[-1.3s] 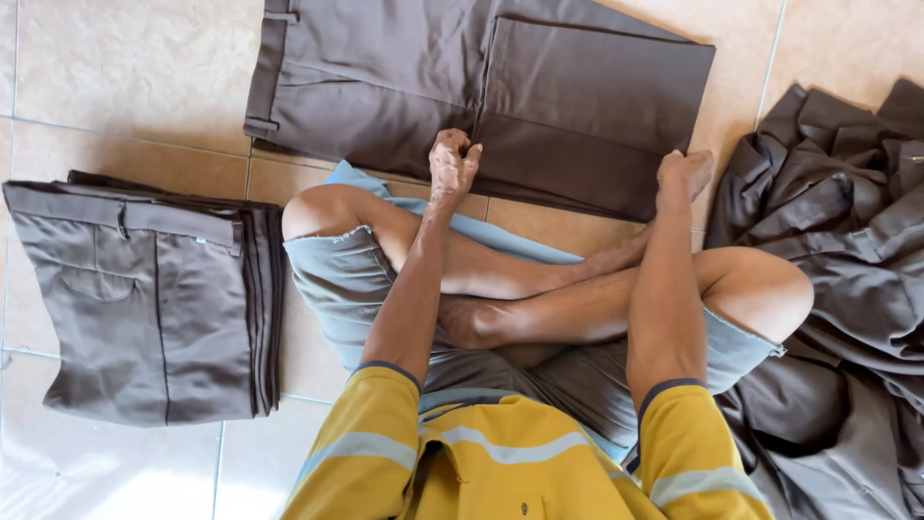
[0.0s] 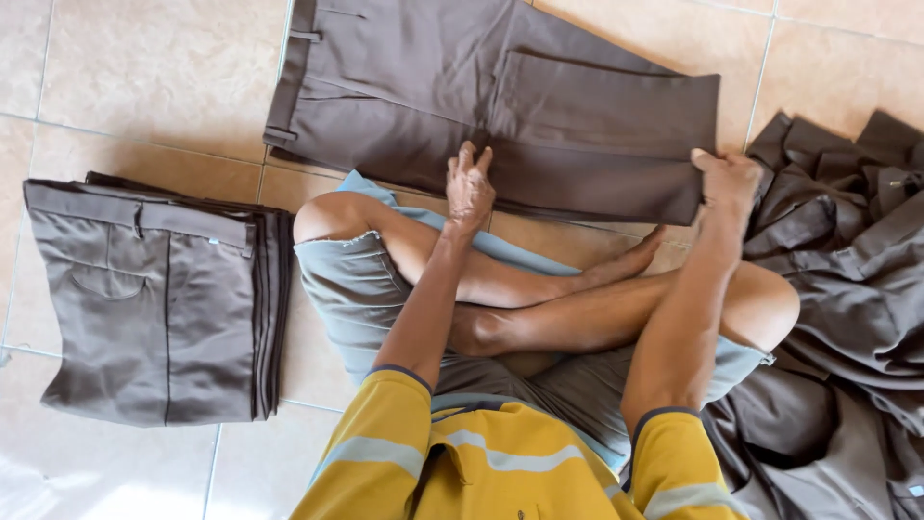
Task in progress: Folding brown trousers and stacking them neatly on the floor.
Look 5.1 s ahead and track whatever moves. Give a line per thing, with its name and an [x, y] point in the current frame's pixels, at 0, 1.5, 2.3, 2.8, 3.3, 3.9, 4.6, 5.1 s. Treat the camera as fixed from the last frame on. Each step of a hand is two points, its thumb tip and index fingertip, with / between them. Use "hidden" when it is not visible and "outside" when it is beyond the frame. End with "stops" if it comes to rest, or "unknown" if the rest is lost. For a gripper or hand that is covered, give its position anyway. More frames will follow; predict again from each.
brown trousers: [491, 104] [521, 117] [528, 116] [526, 107] [433, 46] [534, 110] [531, 110] [552, 110]
left hand: [478, 173]/[489, 148] [502, 170]/[501, 161] [437, 119]/[397, 108] [452, 81]/[433, 65] [610, 30]/[601, 29] [491, 182]/[485, 156] [506, 197]/[498, 175] [440, 141]/[422, 138]
right hand: [692, 152]/[707, 169] [534, 170]/[574, 131] [555, 159]/[587, 136] [614, 142]/[618, 136] [618, 141]/[609, 144] [582, 172]/[588, 178] [577, 188]/[596, 184] [568, 190]/[596, 171]

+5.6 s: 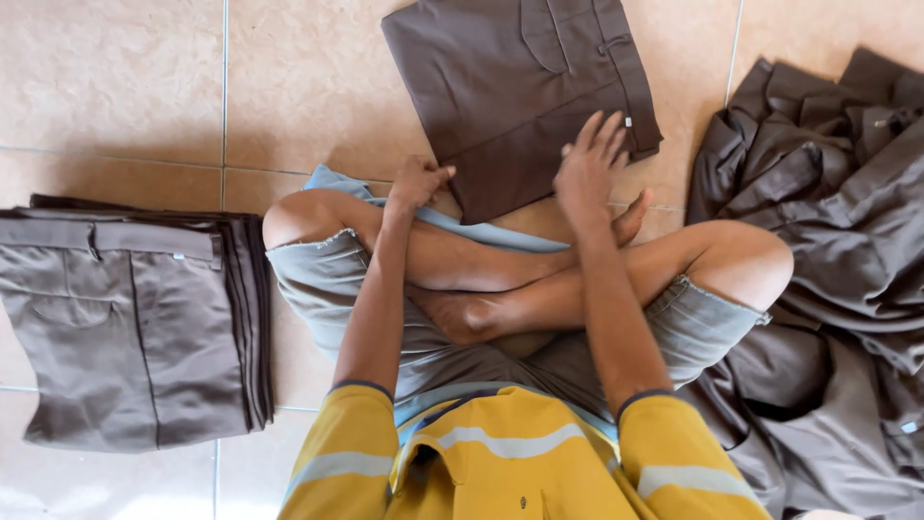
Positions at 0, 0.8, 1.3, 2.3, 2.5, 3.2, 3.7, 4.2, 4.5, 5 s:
brown trousers: [520, 98] [514, 65] [522, 68] [485, 85] [483, 79] [487, 88] [506, 94] [507, 102] stops
left hand: [455, 176]/[444, 178] [440, 52]/[413, 19] [434, 111]/[392, 79] [453, 144]/[389, 105] [458, 140]/[391, 106] [463, 144]/[395, 104] [427, 126]/[376, 108] [428, 126]/[389, 111] [436, 115]/[385, 110] [422, 114]/[388, 117]
right hand: [568, 160]/[595, 127] [455, 212]/[449, 187] [454, 216]/[448, 191] [565, 149]/[583, 151] [469, 152]/[480, 109] [551, 131]/[598, 118] [532, 159]/[568, 120] [572, 135]/[616, 126] [574, 120]/[615, 127] [576, 122]/[612, 135]

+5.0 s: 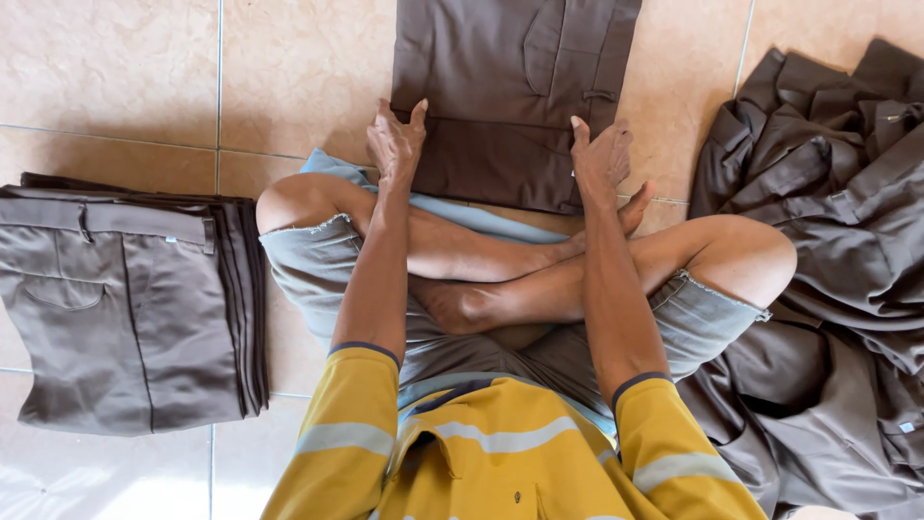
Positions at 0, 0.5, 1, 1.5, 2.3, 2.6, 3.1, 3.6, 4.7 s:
brown trousers: [511, 95] [510, 96] [513, 94] [508, 93] [406, 123] [90, 247] outside [40, 370] [72, 396]
left hand: [422, 101]/[388, 103] [422, 103]/[381, 101] [429, 103]/[390, 100] [428, 107]/[382, 100] [350, 118]/[346, 128] [114, 225]/[128, 229] outside [145, 417]/[120, 450] [223, 319]/[170, 324]
right hand: [578, 112]/[615, 126] [574, 117]/[615, 127] [573, 113]/[616, 128] [576, 115]/[619, 126] [554, 71]/[559, 68] [360, 51]/[366, 42] outside [134, 224]/[98, 204] [343, 97]/[353, 48]

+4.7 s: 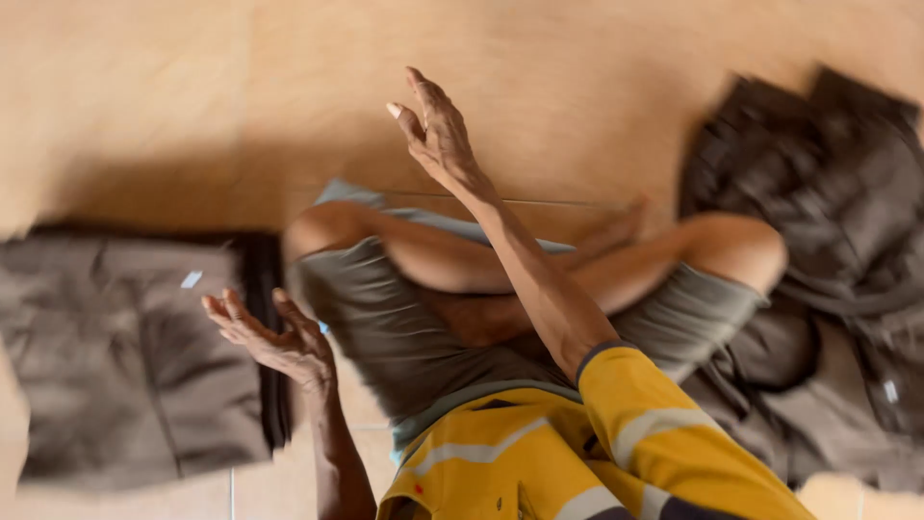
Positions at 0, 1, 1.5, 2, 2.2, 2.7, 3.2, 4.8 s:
brown trousers: [801, 181] [801, 181] [789, 231] [762, 217] [765, 207] [718, 132] [495, 146] [491, 159]
left hand: [276, 296]/[229, 296] [832, 259]/[841, 215] [857, 268]/[795, 210] [804, 212]/[814, 171] [799, 214]/[813, 173] [739, 146]/[735, 92] [436, 128]/[404, 126] [548, 264]/[564, 229]
right hand: [398, 110]/[410, 71] [783, 270]/[898, 266] [781, 268]/[801, 268] [840, 275]/outside [764, 262]/[803, 244] [857, 181]/[873, 181] [561, 199]/[566, 182] [586, 170]/[608, 147]

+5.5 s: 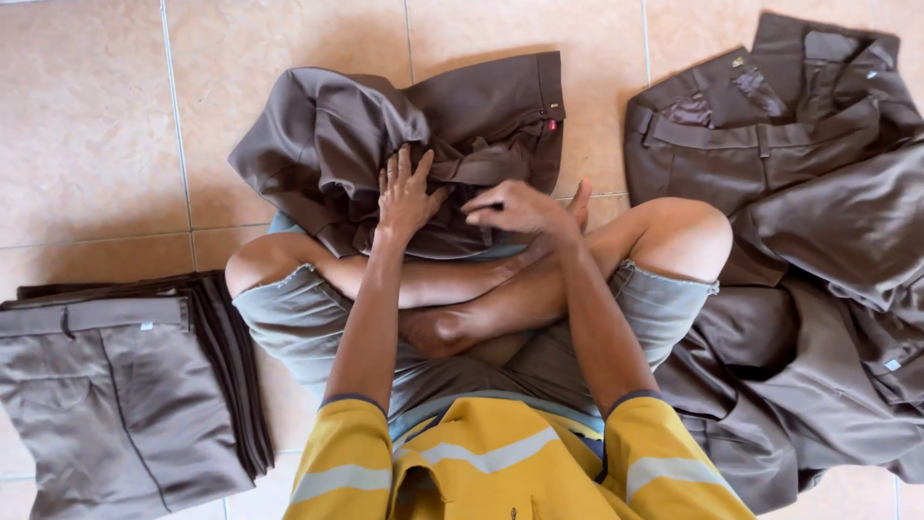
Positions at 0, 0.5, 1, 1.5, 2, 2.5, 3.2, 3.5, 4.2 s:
brown trousers: [401, 156] [405, 159] [395, 184] [404, 192] [402, 192] [376, 180] [387, 178] [381, 181] [366, 175]
left hand: [447, 194]/[430, 153] [456, 181]/[452, 184] [447, 174]/[431, 162] [463, 220]/[456, 210] [462, 211]/[453, 195] [483, 237]/[485, 159] [494, 224]/[485, 135] [485, 175]/[493, 160] [323, 124]/[325, 137]
right hand: [470, 215]/[463, 207] [475, 203]/[469, 193] [526, 138]/[534, 140] [499, 138]/[512, 142] [514, 182]/[518, 139] [501, 219]/[507, 235] [517, 196]/[517, 208] [510, 180]/[505, 155] [469, 238]/[469, 184]

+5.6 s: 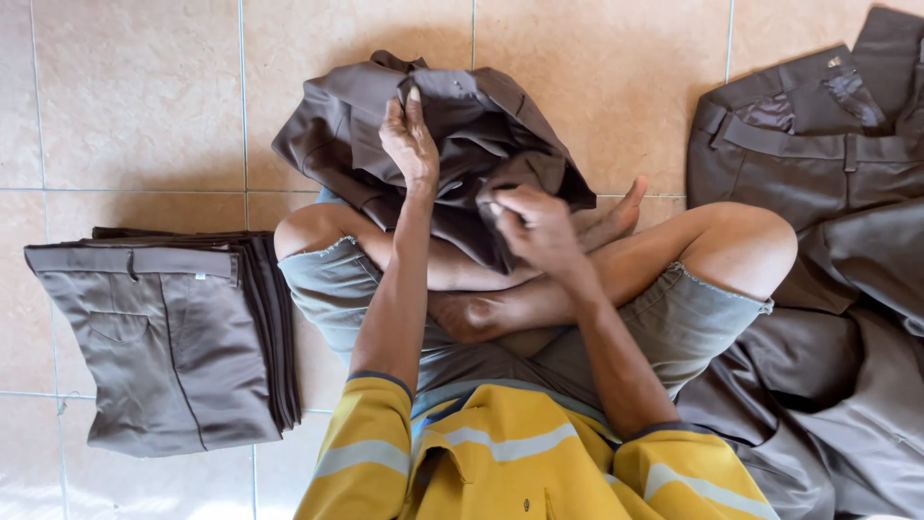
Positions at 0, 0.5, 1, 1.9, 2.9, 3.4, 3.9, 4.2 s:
brown trousers: [440, 156] [440, 147] [452, 154] [453, 156] [462, 155] [471, 57] [466, 78] [495, 79]
left hand: [410, 92]/[414, 114] [408, 60]/[411, 53] [420, 56]/[425, 62] [568, 119]/[580, 113] [600, 145]/[593, 129] [244, 73]/[249, 78] [293, 141]/[296, 148] [287, 141]/[285, 155]
right hand: [504, 213]/[493, 207] [456, 260]/[493, 229] [568, 183]/[574, 196] [571, 170]/[570, 151] [419, 197]/[414, 158] [653, 130]/[654, 131] [564, 154]/[559, 149] [676, 138]/[677, 128]

